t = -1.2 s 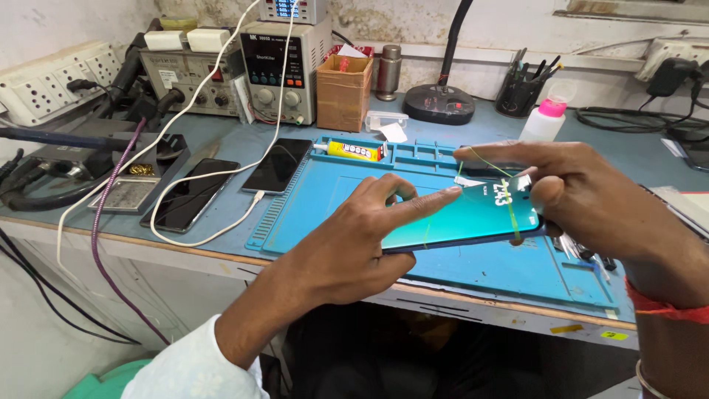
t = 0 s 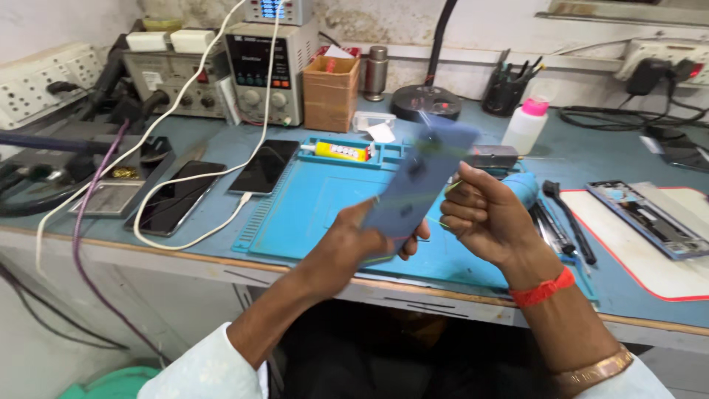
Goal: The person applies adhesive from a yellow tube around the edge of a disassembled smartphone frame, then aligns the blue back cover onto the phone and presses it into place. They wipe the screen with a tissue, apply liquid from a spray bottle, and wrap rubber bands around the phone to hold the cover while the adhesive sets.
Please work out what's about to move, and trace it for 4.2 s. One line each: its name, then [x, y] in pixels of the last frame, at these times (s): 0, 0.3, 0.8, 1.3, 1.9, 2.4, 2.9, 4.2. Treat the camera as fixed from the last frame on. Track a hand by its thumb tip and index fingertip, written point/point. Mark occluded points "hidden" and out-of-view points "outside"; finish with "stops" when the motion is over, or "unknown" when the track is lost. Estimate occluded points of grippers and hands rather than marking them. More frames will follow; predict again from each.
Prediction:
blue smartphone: [419, 183] [417, 212] [414, 185] [418, 161] [420, 132] [426, 145] [430, 153] [401, 168]
green rubber band: [445, 150] [457, 203] [442, 169] [434, 141] [429, 102] [438, 113] [438, 118] [410, 109]
left hand: [396, 234]/[426, 214] [370, 238]/[423, 190] [387, 218]/[411, 160] [398, 202]/[405, 140] [413, 171]/[407, 116] [420, 193]/[402, 137] [424, 200]/[410, 153] [345, 148]/[412, 149]
right hand: [470, 161]/[479, 188] [475, 172]/[443, 169] [448, 208]/[432, 162] [444, 166]/[445, 133] [449, 161]/[474, 135] [425, 168]/[436, 138] [427, 177]/[435, 160] [428, 186]/[432, 183]

